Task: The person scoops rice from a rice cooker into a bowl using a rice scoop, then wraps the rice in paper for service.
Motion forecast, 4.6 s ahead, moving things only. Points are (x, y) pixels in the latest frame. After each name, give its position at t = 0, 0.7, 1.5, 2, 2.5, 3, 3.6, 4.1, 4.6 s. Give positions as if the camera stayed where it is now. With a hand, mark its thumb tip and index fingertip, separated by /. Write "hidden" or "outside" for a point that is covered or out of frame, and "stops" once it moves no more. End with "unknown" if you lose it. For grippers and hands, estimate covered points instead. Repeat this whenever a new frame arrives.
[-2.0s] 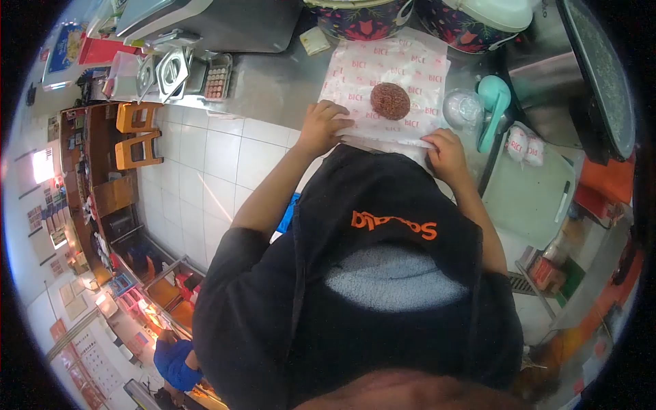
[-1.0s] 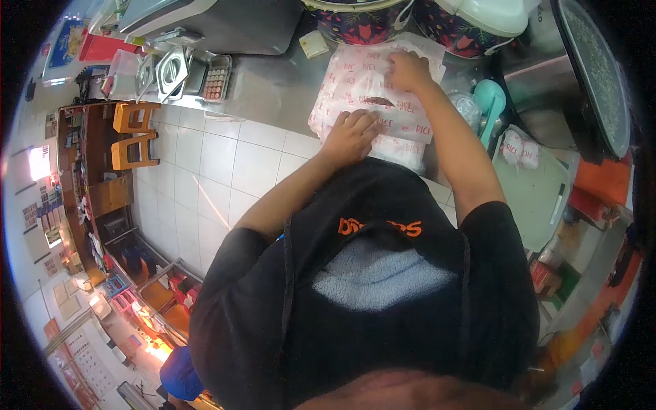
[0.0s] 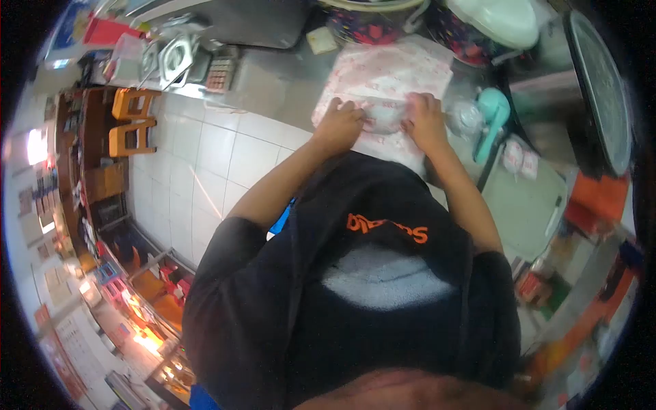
rice portion in printed paper wrapper: (384, 116) (378, 118) (380, 118) (377, 115) (287, 166) (278, 110) (396, 117) (544, 187) (548, 177)
left hand: (358, 128)/(360, 123) (363, 123)/(357, 116) (360, 114)/(355, 112) (358, 121)/(374, 98) (262, 187)/(266, 155) (260, 129)/(287, 112) (381, 120)/(429, 67) (463, 138)/(476, 115) (419, 107)/(422, 91)
right hand: (406, 120)/(410, 109) (401, 132)/(399, 126) (403, 121)/(405, 118) (386, 110)/(389, 103) (279, 121)/(278, 88) (297, 112)/(308, 75) (374, 130)/(390, 89) (540, 182)/(549, 186) (534, 166)/(546, 166)

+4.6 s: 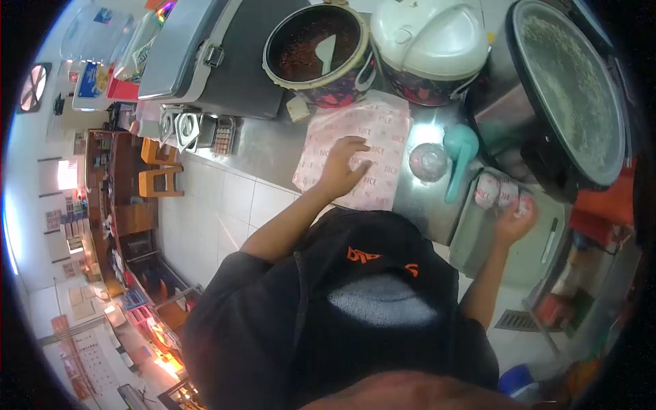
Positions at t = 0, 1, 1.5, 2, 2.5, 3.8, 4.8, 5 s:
rice portion in printed paper wrapper: (524, 206) (513, 195) (513, 195) (513, 195) (513, 195) (513, 195) (513, 195) hidden
white plastic-covered bowl: (428, 161) (305, 136) (271, 26) (291, 28) hidden (287, 144) (288, 92) (291, 41)
white rice scoop: (326, 51) (326, 51) (318, 28) (324, 45) hidden (309, 63) (324, 45) (335, 54)
left hand: (368, 165)/(368, 150) (253, 103)/(272, 86) (228, 35)/(252, 14) (287, 27)/(263, 11) unknown
right hand: (509, 197)/(523, 194) (275, 67)/(288, 77) (326, 33)/(332, 30) (336, 38)/(343, 36) unknown

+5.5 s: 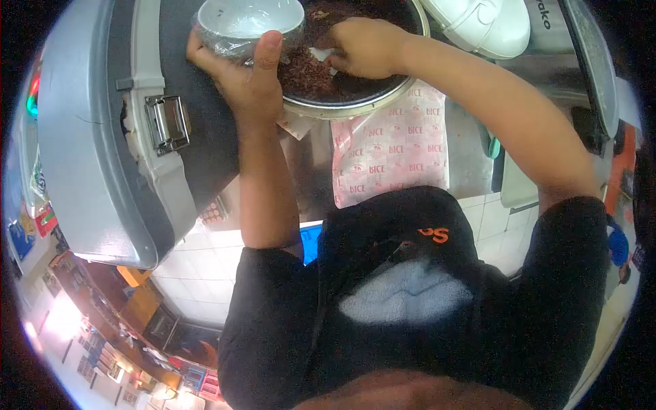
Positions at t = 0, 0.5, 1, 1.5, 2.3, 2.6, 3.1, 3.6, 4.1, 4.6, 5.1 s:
white plastic-covered bowl: (250, 25) outside outside (239, 33) (243, 38) (228, 21) (254, 23) (243, 44) (243, 53) (233, 33) (297, 11)
white rice scoop: (322, 56) (341, 25) outside (357, 15) (334, 61) (348, 31) (360, 34) (369, 36) (324, 66) (331, 49) outside
left hand: (277, 30)/(202, 22) outside outside (249, 46)/(197, 25) (254, 54)/(190, 31) (195, 45)/(209, 7) (214, 46)/(239, 2) (228, 72)/(204, 36) (213, 86)/(214, 44) (187, 59)/(208, 14) (216, 25)/outside
right hand: (336, 61)/(326, 49) (360, 20)/(343, 8) (377, 3)/outside (389, 16)/(386, 10) (361, 58)/(336, 41) (380, 27)/(361, 5) outside (386, 19)/(389, 19) (347, 58)/(340, 50) (365, 36)/(352, 19) outside

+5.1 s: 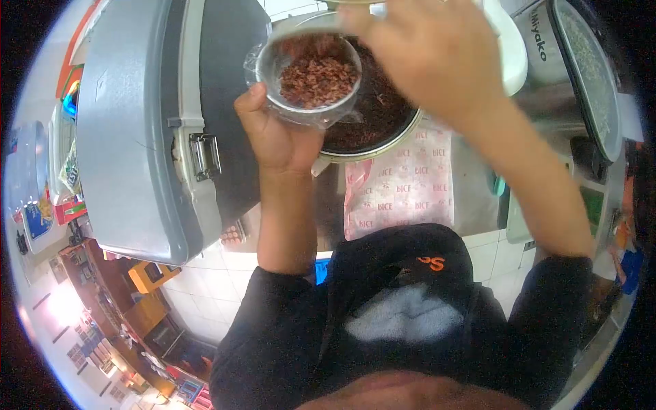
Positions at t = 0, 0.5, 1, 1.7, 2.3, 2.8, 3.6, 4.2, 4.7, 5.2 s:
white plastic-covered bowl: (309, 74) (280, 201) (294, 189) (291, 188) (291, 187) (289, 182) (302, 186) (334, 224) (334, 237) (349, 284)
white rice scoop: (313, 28) (363, 54) (353, 119) (338, 96) (315, 103) (308, 97) (293, 170) (347, 201) (454, 38) (460, 80)
white rice cooker lid: (509, 49) (509, 49) (509, 49) (509, 49) (509, 49) (509, 49) (509, 49) (509, 49) (509, 49) (467, 45)
left hand: (246, 84)/(288, 43) (242, 218)/(264, 166) (251, 214)/(290, 164) (248, 211)/(287, 159) (247, 203)/(282, 160) (249, 200)/(283, 156) (258, 203)/(289, 159) (299, 253)/(316, 181) (300, 268)/(319, 213) (329, 314)/(329, 271)
right hand: (383, 40)/(366, 17) (414, 57)/(416, 59) (362, 97)/(358, 95) (365, 82)/(369, 76) (346, 92)/(346, 86) (336, 92)/(336, 89) (351, 171)/(325, 150) (380, 192)/(387, 182) (473, 67)/(477, 27) (487, 92)/(477, 52)

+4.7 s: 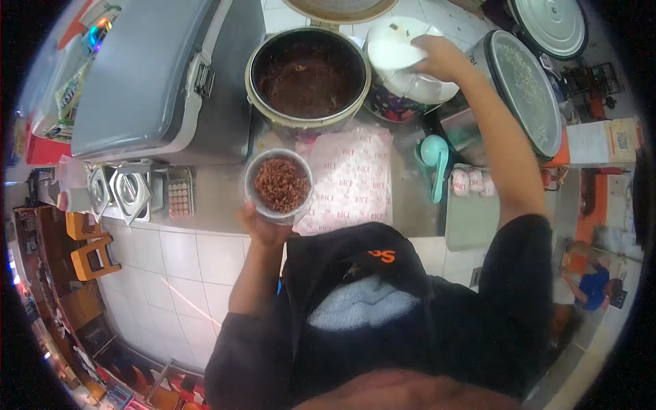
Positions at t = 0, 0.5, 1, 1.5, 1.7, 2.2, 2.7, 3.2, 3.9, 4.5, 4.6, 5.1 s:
white plastic-covered bowl: (279, 183) (287, 233) (296, 238) (308, 232) (309, 227) (354, 95) (379, 62) (359, 71) (379, 65) (378, 61) (380, 61) (370, 46)
white rice scoop: (396, 51) (397, 82) (427, 58) (432, 61) (433, 63) (438, 66) (428, 74) hidden hidden (399, 76) (400, 78) (417, 71)
white rice cooker lid: (415, 64) (415, 68) (432, 61) outside outside (478, 43) (448, 48) (450, 18) (460, 26) (472, 35) stops
left hand: (245, 203)/(270, 165) (264, 260)/(269, 217) (280, 270)/(273, 227) (288, 260)/(284, 217) (296, 243)/(286, 206) (326, 104)/(336, 74) (353, 68)/(364, 41) (330, 82)/(342, 50) (361, 75)/(362, 47) (367, 75)/(359, 45) (373, 72)/(358, 45) (352, 31)/(360, 28)
right hand: (406, 69)/(415, 46) (417, 91)/(414, 64) (448, 71)/(437, 50) outside outside (459, 69)/(458, 63) (451, 87)/(448, 88) (474, 1)/(477, 2) (480, 26)/(483, 23) (415, 84)/(409, 76) (415, 87)/(410, 78) (432, 78)/(424, 75)

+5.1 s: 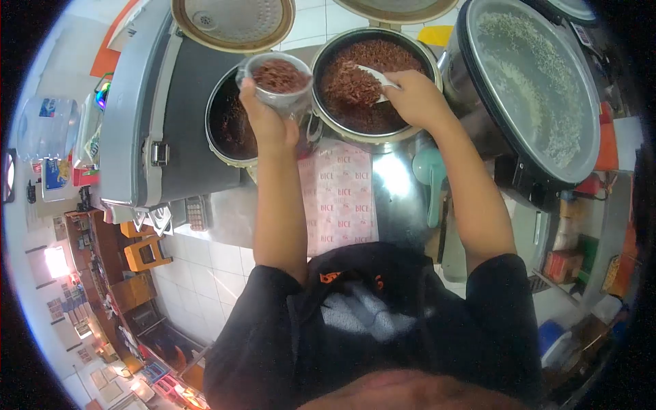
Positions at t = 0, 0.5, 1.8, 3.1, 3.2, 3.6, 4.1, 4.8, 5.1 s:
white plastic-covered bowl: (279, 81) (346, 60) (294, 83) (247, 249) (250, 248) (259, 244) (314, 243) (310, 207) (316, 212)
white rice scoop: (367, 82) (371, 64) (392, 79) (395, 66) (400, 66) (393, 100) (356, 136) stops
white rice cooker lid: (397, 8) (397, 8) (397, 8) (358, 99) (351, 120) stops
left hand: (242, 80)/(268, 61) (339, 53)/(347, 48) (259, 89)/(285, 61) (221, 255)/(241, 228) (222, 255)/(244, 227) (224, 246)/(252, 220) (262, 231)/(276, 212) (297, 241)/(297, 210) (298, 238)/(297, 207)
right hand: (386, 87)/(382, 83) (386, 95)/(377, 68) (419, 101)/(422, 95) (415, 106)/(425, 72) (421, 99)/(428, 71) (417, 101)/(422, 80) (324, 222)/(301, 216) (303, 218)/(306, 197) (311, 224)/(307, 205)

